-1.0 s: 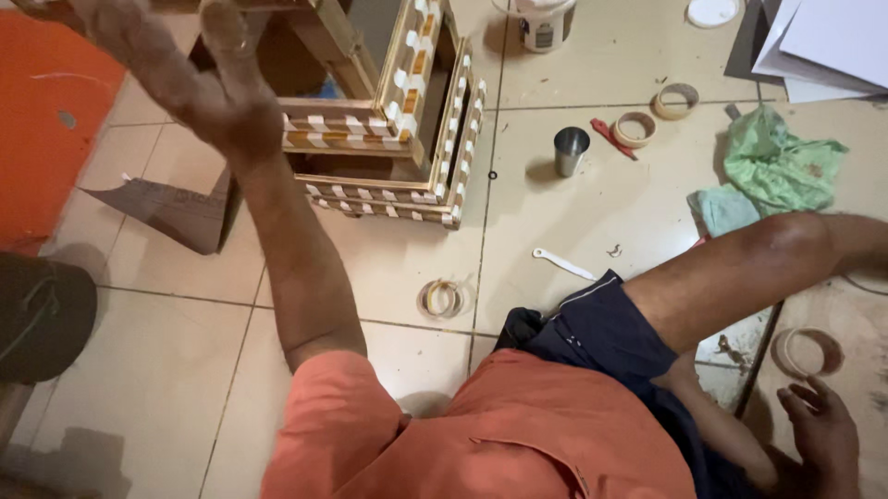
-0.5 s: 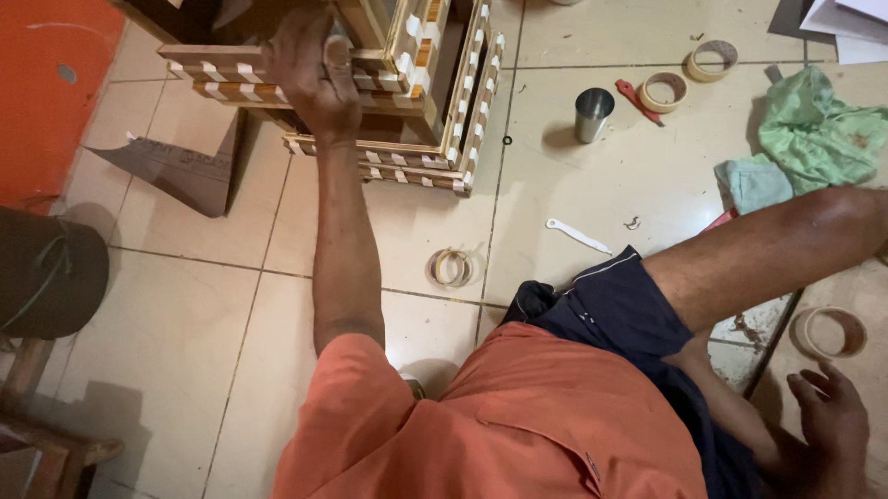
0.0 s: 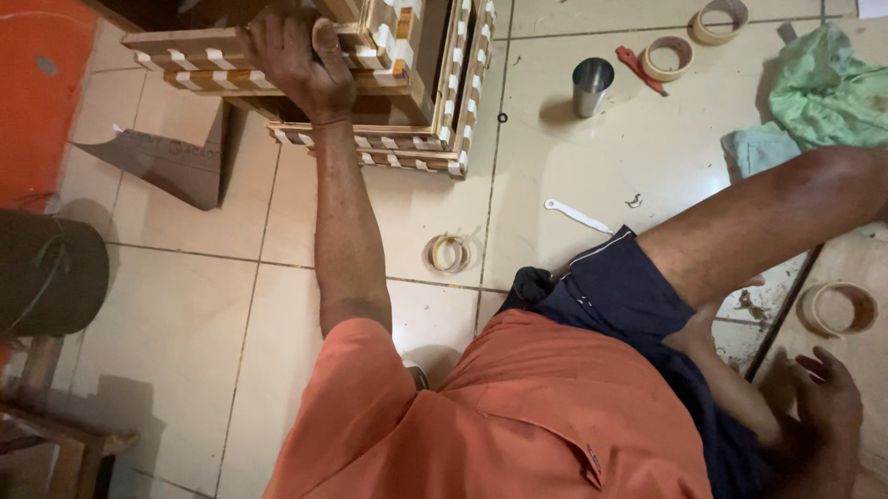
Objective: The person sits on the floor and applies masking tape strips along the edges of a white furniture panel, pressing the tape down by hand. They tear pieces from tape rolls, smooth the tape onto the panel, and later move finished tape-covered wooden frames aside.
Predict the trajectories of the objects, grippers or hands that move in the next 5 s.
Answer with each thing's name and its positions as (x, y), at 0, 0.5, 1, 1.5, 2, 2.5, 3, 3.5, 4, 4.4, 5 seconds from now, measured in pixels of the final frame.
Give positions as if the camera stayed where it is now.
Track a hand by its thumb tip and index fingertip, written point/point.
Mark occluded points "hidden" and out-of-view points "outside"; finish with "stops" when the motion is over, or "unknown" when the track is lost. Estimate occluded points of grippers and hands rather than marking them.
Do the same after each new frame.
tape-covered wooden frame: (271, 35) (280, 16) outside stops
left hand: (319, 24)/(320, 23) (319, 25)/(316, 7) (527, 93)/(526, 79) (578, 98)/(586, 102) (649, 51)/(659, 50) (811, 155)/(826, 98) (758, 267)/(741, 255) outside (867, 278)/outside (885, 296)/outside (852, 256)/(886, 247)
right hand: (792, 362)/(813, 344) (782, 356)/(805, 339) (792, 354)/(819, 338) (860, 460)/outside outside outside/(790, 473) outside/(816, 472) (822, 496)/(790, 445) (778, 283)/(717, 246) (759, 259)/(703, 229) (782, 244)/(715, 203)

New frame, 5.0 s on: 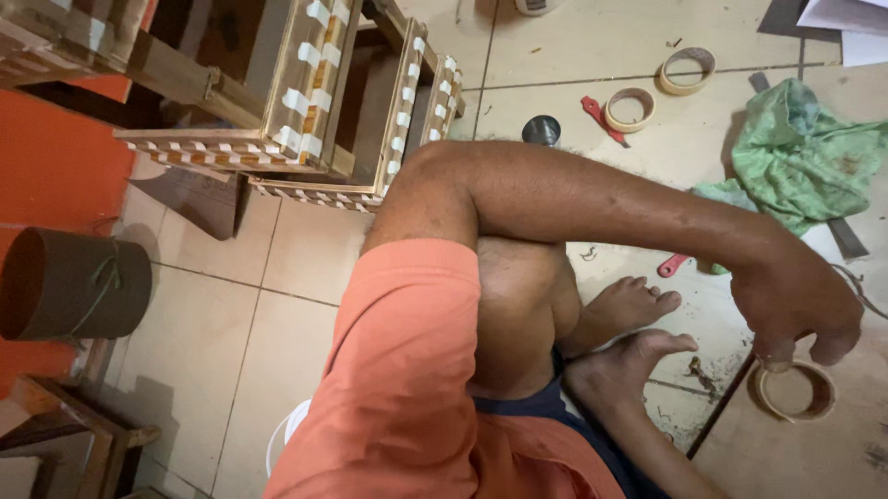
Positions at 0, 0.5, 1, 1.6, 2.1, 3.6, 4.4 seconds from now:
left hand: (771, 362)/(817, 353) (774, 361)/(806, 349) (775, 365)/(816, 359) (776, 379)/(813, 371) (794, 382)/(802, 361) (772, 387)/(790, 373) (767, 402)/(843, 442)
right hand: (699, 337)/(636, 285) (708, 337)/(637, 275) (718, 337)/(643, 280) (703, 336)/(631, 289) (631, 309)/(600, 289) (671, 353)/(648, 327) outside

